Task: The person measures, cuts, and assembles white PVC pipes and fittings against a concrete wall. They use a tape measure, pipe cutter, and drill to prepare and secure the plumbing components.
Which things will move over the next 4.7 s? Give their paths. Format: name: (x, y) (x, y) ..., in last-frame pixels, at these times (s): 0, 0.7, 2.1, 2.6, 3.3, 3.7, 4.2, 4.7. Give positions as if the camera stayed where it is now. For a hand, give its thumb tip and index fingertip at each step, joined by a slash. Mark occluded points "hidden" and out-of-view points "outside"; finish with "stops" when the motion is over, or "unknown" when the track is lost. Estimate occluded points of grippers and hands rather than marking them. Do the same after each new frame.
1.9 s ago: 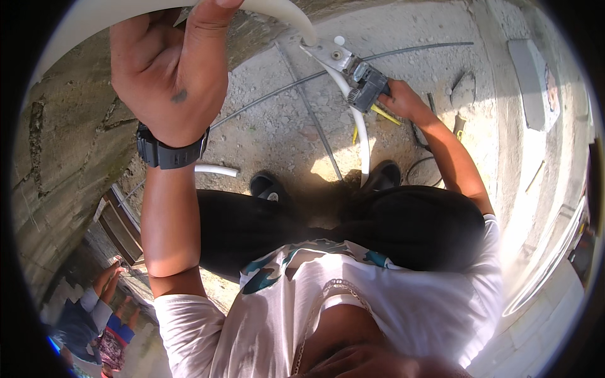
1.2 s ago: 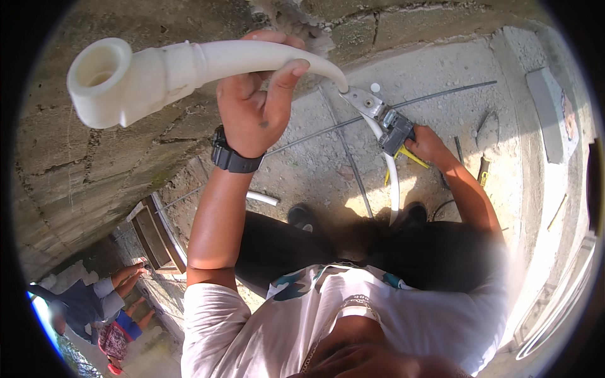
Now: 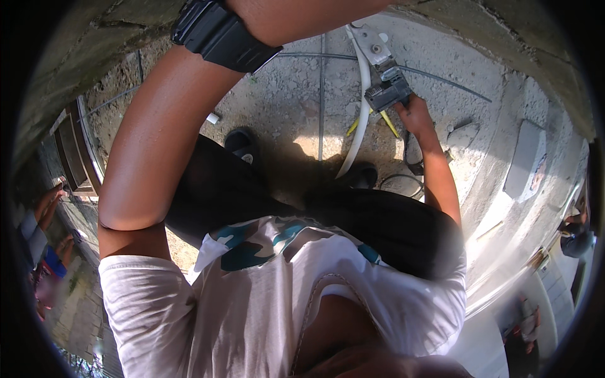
white pipe with large elbow fitting: (398, 13) (382, 11) hidden (373, 3) (372, 10) (367, 23) (369, 20) (363, 19)
pipe fusion welding tool: (386, 80) (386, 83) (394, 79) (383, 83) (396, 75) (395, 76) (374, 86) (405, 65)
right hand: (395, 102)/(401, 96) (394, 103)/(402, 97) (406, 103)/(417, 97) (397, 112)/(404, 105) (412, 99)/(419, 89) (410, 102)/(417, 92) (384, 120)/(396, 115) (426, 90)/(433, 77)

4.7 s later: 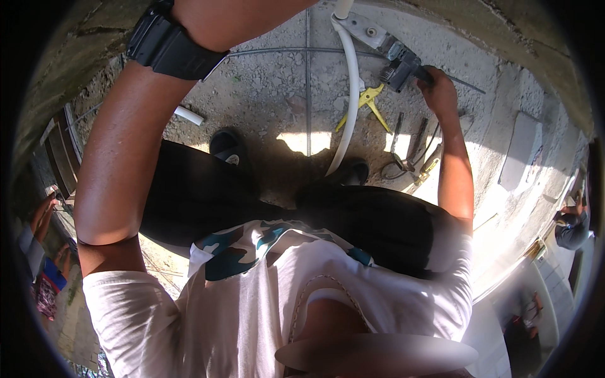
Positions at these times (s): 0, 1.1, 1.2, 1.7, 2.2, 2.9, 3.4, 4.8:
white pipe with large elbow fitting: (344, 6) outside outside outside outside outside outside (584, 161)
pipe fusion welding tool: (395, 57) (389, 63) (395, 59) (366, 75) (374, 75) (396, 81) (374, 82) (396, 104)
right hand: (418, 82)/(424, 69) (413, 90)/(417, 77) (418, 85)/(422, 70) (384, 110)/(391, 104) (385, 106)/(394, 100) (394, 103)/(394, 92) (363, 109)/(371, 101) (357, 103)/(363, 96)

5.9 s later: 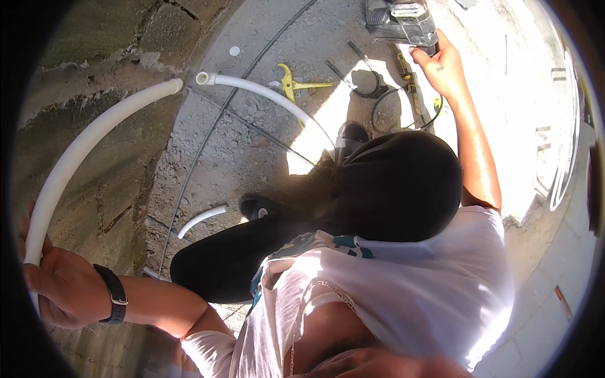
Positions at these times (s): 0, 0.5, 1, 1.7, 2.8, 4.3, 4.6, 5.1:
white pipe with large elbow fitting: (74, 154) (77, 155) (81, 155) (71, 156) (101, 109) (127, 174) (126, 170) (152, 162)
pipe fusion welding tool: (402, 17) (387, 71) (371, 71) (349, 78) stops
white pipe with small elbow: (279, 99) (279, 99) (279, 99) (256, 94) (273, 94) (230, 112) (289, 91) (297, 98)
right hand: (412, 49)/(418, 33) (400, 101)/(406, 94) (383, 98)/(391, 92) (197, 84)/(178, 75) (200, 74)/(192, 69) (238, 63)/(231, 58) (243, 77)/(246, 66) (240, 83)/(247, 73)

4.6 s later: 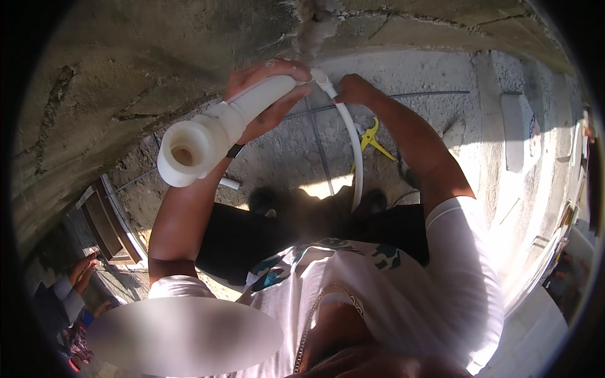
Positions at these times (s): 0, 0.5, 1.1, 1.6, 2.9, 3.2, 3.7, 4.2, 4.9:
white pipe with large elbow fitting: (253, 100) (280, 119) (274, 123) (274, 104) (261, 101) (258, 96) (299, 93) (342, 63) (276, 77)
white pipe with small elbow: (354, 134) (355, 139) (330, 86) (330, 86) (364, 128) (366, 129) (358, 187) (354, 146) (353, 146)
left hand: (306, 94)/(303, 76) (317, 108)/(322, 80) (290, 117)/(317, 88) (285, 110)/(312, 84) (296, 103)/(318, 82) (301, 100)/(314, 79) (306, 101)/(333, 72) (317, 88)/(328, 69) (318, 86)/(320, 66)

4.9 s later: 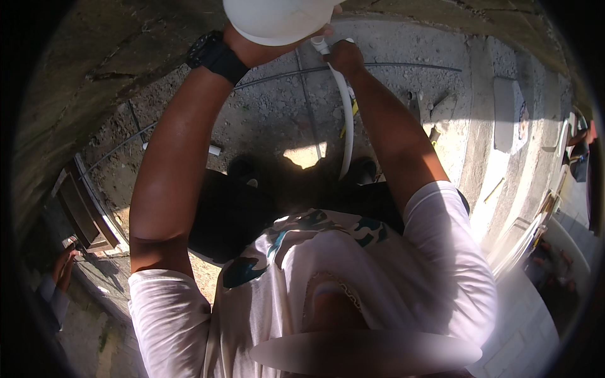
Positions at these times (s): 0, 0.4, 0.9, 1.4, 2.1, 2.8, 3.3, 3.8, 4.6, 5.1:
white pipe with large elbow fitting: (288, 17) (295, 16) (267, 1) (281, 12) (282, 5) (275, 12) (305, 10) (336, 4) (304, 28) (236, 66)
pipe fusion welding tool: (426, 142) (426, 142) (426, 142) (413, 140) (447, 101) (450, 79) (452, 76) (449, 81) stops
white pipe with small elbow: (348, 109) (348, 110) (361, 105) (371, 102) (371, 102) (356, 94) (352, 96) (347, 104) (345, 121) (326, 66)
left hand: (335, 30)/(340, 11) (336, 32)/(335, 13) (324, 33)/(335, 11) (332, 29)/(339, 14) (336, 30)/(343, 13) (326, 31)/(336, 13) (330, 24)/(341, 11) (331, 12)/outside (309, 46)/(324, 17) (288, 63)/(297, 41)
right hand: (325, 60)/(335, 53) (324, 59)/(335, 53) (406, 67)/(413, 65) (404, 162)/(407, 155) (437, 119)/(436, 122) (439, 90)/(436, 101) (432, 82)/(445, 86) (347, 62)/(352, 57) (332, 69)/(341, 71) (329, 72)/(334, 75)

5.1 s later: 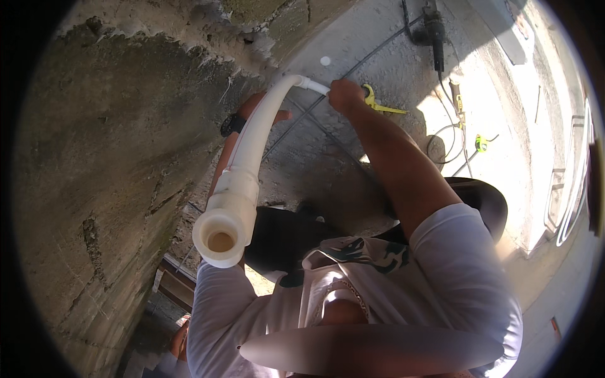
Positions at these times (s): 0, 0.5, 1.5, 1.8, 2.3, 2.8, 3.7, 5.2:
white pipe with large elbow fitting: (253, 137) (262, 129) (201, 113) (202, 74) (199, 62) (187, 88) (196, 92) (181, 89)
white pipe with small elbow: (323, 91) (324, 89) (361, 123) (361, 121) (355, 120) (353, 121) (364, 125) (358, 128)
left hand: (289, 115)/(283, 91) (303, 105)/(301, 90) (311, 78)/(306, 84) (310, 75)/(305, 82) (302, 73)/(296, 81) (299, 75)/(293, 85) (309, 74)/(302, 83) (304, 76)/(293, 81)
right hand: (329, 95)/(335, 93) (334, 101)/(335, 99) (325, 94)/(326, 91) (326, 95)/(326, 90) (314, 90)/(316, 83) (310, 89)/(312, 84) (319, 92)/(321, 88) (318, 93)/(317, 92)

